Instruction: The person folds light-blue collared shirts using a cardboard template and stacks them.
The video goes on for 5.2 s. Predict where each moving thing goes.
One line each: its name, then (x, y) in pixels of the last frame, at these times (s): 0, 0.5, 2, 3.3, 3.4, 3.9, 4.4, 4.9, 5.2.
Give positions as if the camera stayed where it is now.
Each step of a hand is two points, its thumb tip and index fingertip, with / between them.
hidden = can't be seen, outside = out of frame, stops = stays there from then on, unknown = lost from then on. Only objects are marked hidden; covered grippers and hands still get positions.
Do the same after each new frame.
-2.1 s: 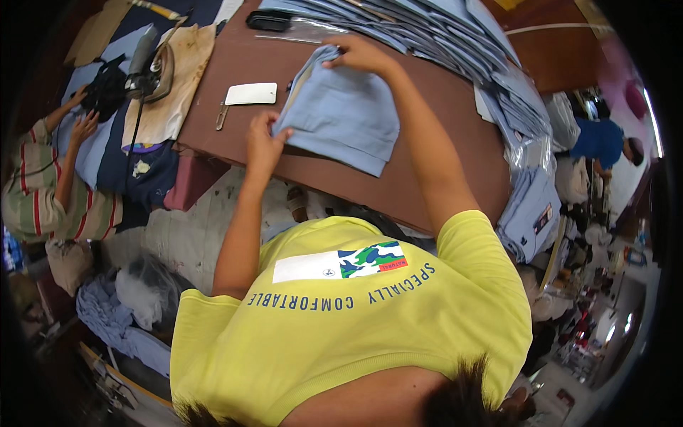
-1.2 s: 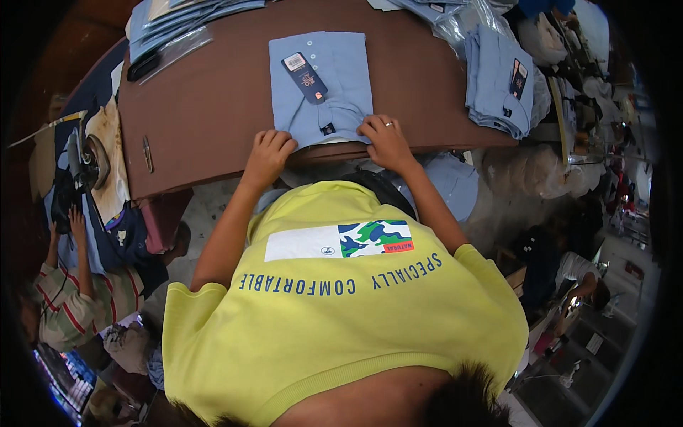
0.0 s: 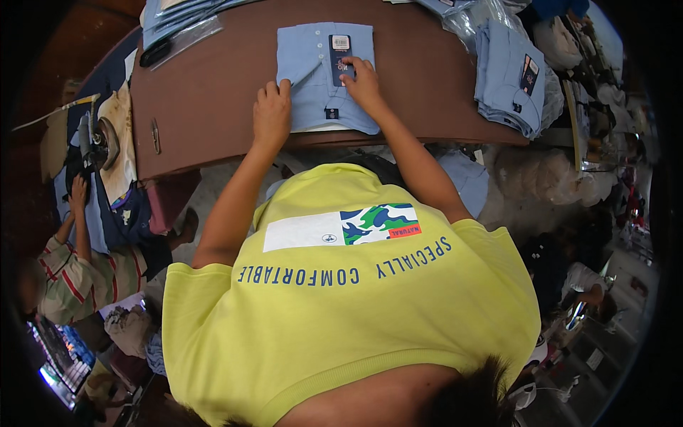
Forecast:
folded light-blue collared shirt with hang tag: (326, 77) (325, 77) (503, 48) (513, 66) stops
light-blue collared shirt with hang tag: (464, 181) (464, 181) (464, 181) (516, 183) (521, 194) (320, 63) (490, 28) (327, 74) (315, 80)
left hand: (280, 100)/(283, 92) (290, 92)/(288, 88) (471, 53)/(457, 39) (476, 152)/(491, 140) (497, 187)/(512, 178) outside unknown
right hand: (342, 77)/(345, 60) (342, 76)/(345, 60) (520, 84)/(528, 78) (515, 212)/(514, 213) (499, 226)/(511, 218) (418, 161)/(420, 143) (559, 164)/(585, 157) (412, 109)/(419, 101) (448, 118)/(456, 113)

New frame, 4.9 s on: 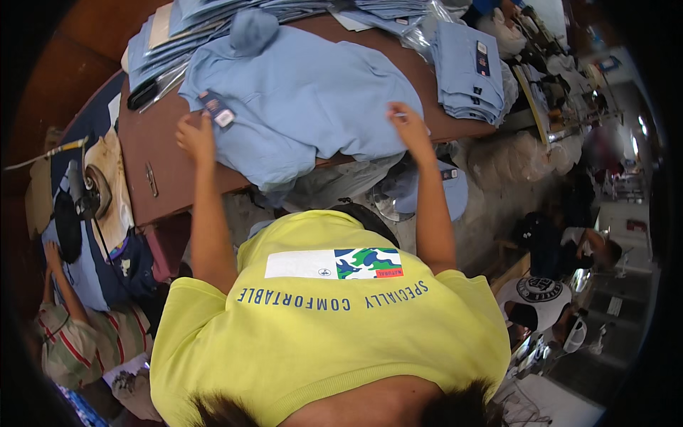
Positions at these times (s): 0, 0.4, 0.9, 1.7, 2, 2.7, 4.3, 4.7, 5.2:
light-blue collared shirt with hang tag: (304, 101) (293, 110) (289, 129) (303, 141) (310, 133) (300, 129) (297, 120) stops
tan cardboard template sheet: hidden hidden hidden hidden hidden hidden (331, 18) (346, 18) outside
left hand: (203, 115)/(183, 119) (207, 170)/(198, 167) (229, 153)/(204, 139) (178, 128)/(169, 105) (213, 95)/(208, 90) (209, 117)/(196, 106) (215, 109)/(200, 99) (217, 106)/(203, 96) (209, 127)/(199, 112)
right hand: (386, 117)/(390, 110) (414, 122)/(420, 116) (362, 78)/(368, 65) (387, 51)/(391, 44) (395, 54)/(396, 50) (394, 43)/(394, 46) (331, 30)/(344, 24) (362, 12)/(357, 11) outside

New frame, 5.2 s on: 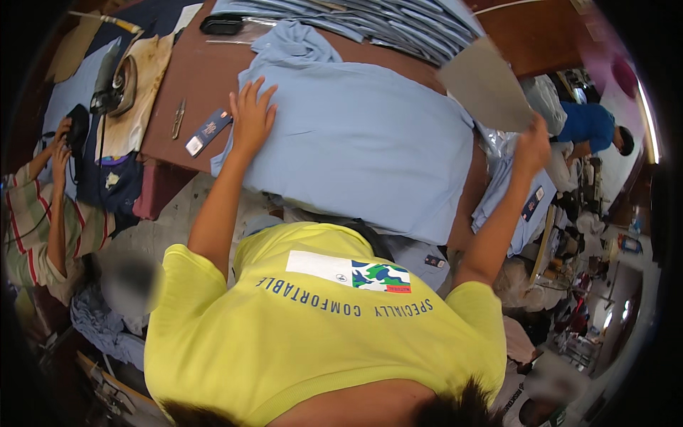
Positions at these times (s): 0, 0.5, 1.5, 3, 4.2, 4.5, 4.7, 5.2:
light-blue collared shirt with hang tag: (347, 144) (340, 137) (335, 143) (345, 140) (351, 161) stops
tan cardboard template sheet: (486, 85) (317, 129) (286, 135) (290, 150) stops
left hand: (274, 108)/(274, 87) (225, 161)/(215, 158) (286, 158)/(284, 136) (294, 146)/(295, 120) (264, 139)/(269, 121) stops
right hand: (528, 125)/(530, 111) (371, 164)/(377, 159) (330, 174)/(346, 159) (313, 41)/(322, 31) (456, 211)/(460, 209) (454, 161)/(459, 168) (467, 165)/(467, 171) (475, 158)/(471, 161)

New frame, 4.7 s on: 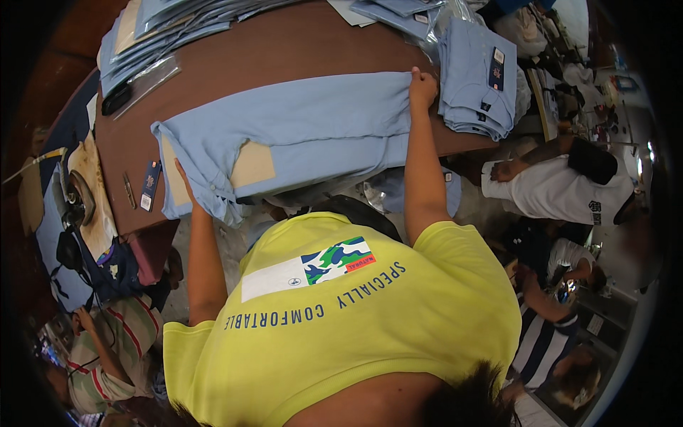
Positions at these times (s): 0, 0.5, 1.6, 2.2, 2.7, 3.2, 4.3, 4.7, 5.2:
light-blue collared shirt with hang tag: (290, 130) (286, 132) (293, 130) (277, 134) (263, 138) (277, 132) (286, 136) (275, 122) (277, 113)
left hand: (203, 161)/(200, 143) (205, 161)/(200, 142) (179, 159)/(183, 135) (178, 156)/(177, 140) (178, 155)/(159, 134) (179, 155)/(159, 131) (225, 220)/(226, 219) (149, 143)/(162, 137) (171, 117)/(180, 120)
right hand: (408, 69)/(413, 75) (413, 58)/(412, 63) (415, 122)/(427, 119) (357, 121)/(361, 113) (256, 177)/(240, 177) (301, 92)/(304, 84) (421, 168)/(422, 156) (439, 105)/(439, 95) (389, 79)/(395, 67)

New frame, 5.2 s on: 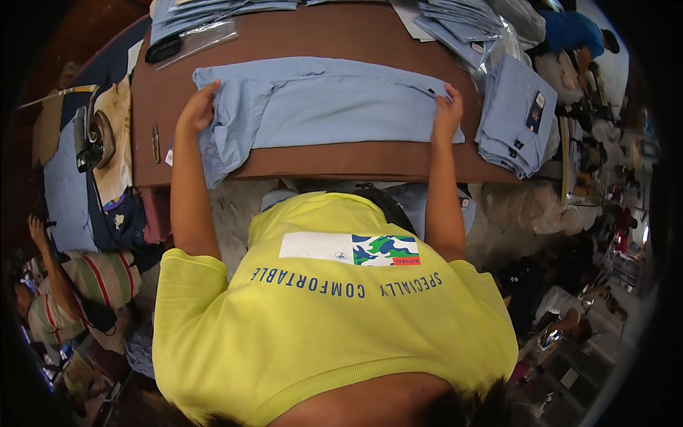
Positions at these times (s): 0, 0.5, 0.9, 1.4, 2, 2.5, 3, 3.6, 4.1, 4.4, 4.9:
light-blue collared shirt with hang tag: (326, 102) (320, 100) (319, 100) (319, 101) (323, 102) (329, 104) (333, 105) (332, 104) (335, 105) (340, 104) (356, 103)
left hand: (217, 80)/(225, 85) (216, 108)/(207, 101) (283, 105)/(274, 86) (282, 103)/(271, 88) (227, 80)/(225, 68) (266, 65)/(257, 55) (333, 86)/(330, 76) (344, 93)/(345, 79) (360, 95)/(358, 75) (403, 102)/(396, 85) (432, 108)/(428, 97)
right hand: (437, 97)/(445, 87) (322, 84)/(320, 74) (335, 81)/(351, 87) (352, 65)/(360, 54) (435, 89)/(434, 80) (444, 96)/(452, 99) (448, 94)/(456, 91) (444, 86)/(451, 90) (453, 106)/(454, 112) (441, 135)/(450, 127) (439, 145)/(447, 139)

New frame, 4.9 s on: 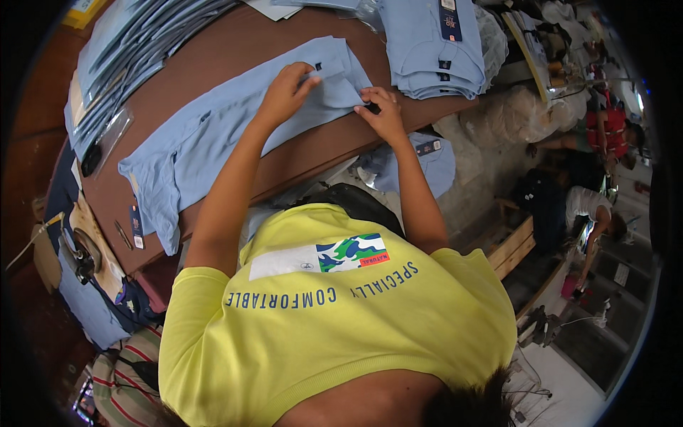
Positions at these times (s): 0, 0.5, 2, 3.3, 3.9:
light-blue collared shirt with hang tag: (245, 120) (247, 125) (204, 151) (231, 133) (231, 133)
left hand: (319, 80)/(311, 71) (315, 68)/(312, 64) (165, 193)/(161, 189) (155, 163)/(138, 160) (185, 134)/(175, 126)
right hand: (357, 110)/(363, 99) (361, 106)/(368, 94) (227, 156)/(222, 167) (357, 78)/(377, 65) (332, 72)/(342, 56)

